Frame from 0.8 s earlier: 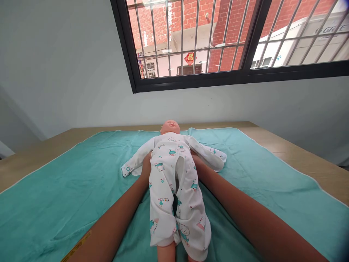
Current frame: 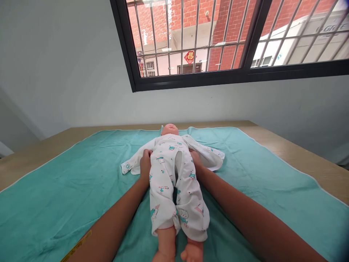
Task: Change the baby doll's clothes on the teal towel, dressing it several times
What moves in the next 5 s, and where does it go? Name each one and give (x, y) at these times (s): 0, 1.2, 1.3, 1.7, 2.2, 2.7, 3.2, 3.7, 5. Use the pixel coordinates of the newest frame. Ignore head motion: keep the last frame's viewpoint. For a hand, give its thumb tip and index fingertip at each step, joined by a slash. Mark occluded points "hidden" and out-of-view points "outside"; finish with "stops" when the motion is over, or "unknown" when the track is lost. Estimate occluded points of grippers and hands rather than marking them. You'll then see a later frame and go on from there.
white printed baby shirt: (171, 141) (171, 143) (172, 143) (171, 143) (170, 144) (171, 147) (169, 150) (170, 150) (171, 153)
left hand: (156, 157)/(153, 156) (148, 152)/(143, 149) (147, 151)/(141, 149) (149, 150)/(145, 152) (150, 148)/(150, 142) (156, 150)/(158, 148) (166, 152)/(169, 143) (173, 158)/(175, 146) (169, 175)/(166, 163)

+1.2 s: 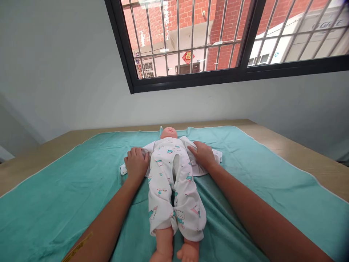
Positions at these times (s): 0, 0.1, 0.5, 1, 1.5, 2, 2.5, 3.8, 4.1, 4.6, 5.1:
white printed baby shirt: (170, 144) (171, 144) (170, 144) (168, 145) (169, 148) (168, 151) (169, 151) (169, 154) (169, 154) (166, 152) (170, 150)
left hand: (147, 153)/(142, 151) (147, 153)/(140, 151) (148, 151)/(144, 154) (149, 150)/(148, 143) (155, 151)/(157, 149) (165, 153)/(168, 144) (172, 159)/(174, 147) (168, 176)/(165, 164) (166, 169)/(165, 167) (158, 163)/(160, 165) (162, 162)/(167, 162)
right hand: (191, 146)/(192, 147) (189, 147)/(191, 147) (188, 150)/(194, 154) (180, 148)/(179, 147) (180, 143)/(179, 145) (170, 150)/(167, 142) (172, 153)/(167, 147) (184, 182)/(180, 172) (180, 173)/(179, 175) (173, 160)/(177, 166) (175, 158)/(176, 160)

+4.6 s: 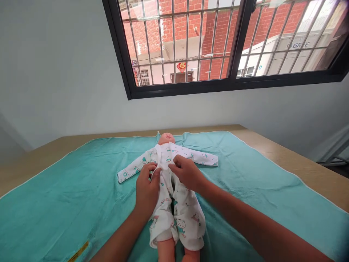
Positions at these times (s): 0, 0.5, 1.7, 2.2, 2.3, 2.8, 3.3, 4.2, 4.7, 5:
white printed baby shirt: (166, 158) (169, 156) (171, 156) stops
left hand: (159, 169)/(160, 171) (163, 168)/(167, 168) (171, 162)/(170, 160) (171, 162)/(169, 160) (171, 161)/(169, 160) (172, 161)/(170, 159) (175, 160)/(173, 157) (170, 165)/(171, 164) (171, 163)/(167, 157) (175, 166)/(172, 159)
right hand: (172, 166)/(177, 171) (175, 163)/(175, 166) (171, 159)/(173, 164) (171, 160)/(172, 165) (171, 160)/(172, 165) (172, 164)/(171, 163) (173, 166)/(171, 163) (173, 167)/(171, 164) (172, 166)/(172, 164) (173, 165)/(174, 169)

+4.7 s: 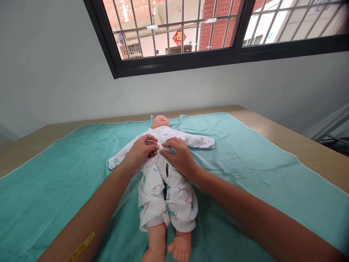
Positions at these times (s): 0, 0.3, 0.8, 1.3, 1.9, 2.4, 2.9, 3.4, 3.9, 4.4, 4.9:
white printed baby shirt: (162, 138) (163, 138) (162, 139) (163, 138) (162, 138) (162, 139) (163, 139) (162, 139) (163, 139) (160, 143) (158, 146)
left hand: (160, 147)/(157, 142) (165, 150)/(161, 143) (160, 149)/(160, 149) (161, 148)/(159, 144) (162, 149)/(162, 145) (163, 150)/(162, 150) (164, 148)/(162, 147) (164, 152)/(163, 152) (162, 151)/(160, 151) (156, 141)/(155, 137) (152, 142)/(154, 142)
right hand: (163, 150)/(162, 149) (163, 149)/(165, 154) (165, 150)/(165, 151) (163, 150)/(164, 151) (163, 152)/(164, 151) (163, 151)/(164, 154) (164, 151)/(165, 154) (164, 151)/(164, 154) (165, 151)/(164, 153) (162, 137)/(166, 144) (152, 132)/(155, 138)

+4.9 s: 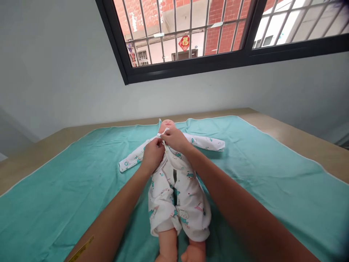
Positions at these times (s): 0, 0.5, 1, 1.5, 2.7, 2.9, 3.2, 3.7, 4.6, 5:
left hand: (163, 147)/(165, 147) (167, 142)/(170, 144) (176, 134)/(171, 137) (174, 134)/(170, 136) (173, 135)/(170, 137) (173, 136)/(168, 137) (171, 137)/(166, 135) (170, 139)/(167, 134) (164, 135)/(166, 133) (164, 133)/(165, 136)
right hand: (164, 137)/(167, 143) (171, 135)/(174, 141) (172, 132)/(174, 138) (173, 136)/(174, 140) (169, 140)/(172, 140) (169, 141)/(172, 139) (169, 140)/(171, 139) (170, 135)/(172, 136) (164, 132)/(168, 132) unknown

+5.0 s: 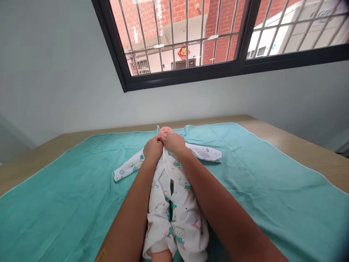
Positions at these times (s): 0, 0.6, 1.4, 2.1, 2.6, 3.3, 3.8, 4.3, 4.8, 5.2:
left hand: (161, 141)/(162, 144) (163, 143)/(161, 145) (165, 143)/(161, 142) (166, 138)/(165, 137) (166, 139)/(164, 138) (164, 138)/(162, 138) (164, 138)/(161, 137) (164, 137)/(160, 138) (167, 137)/(163, 140) (167, 142)/(167, 140)

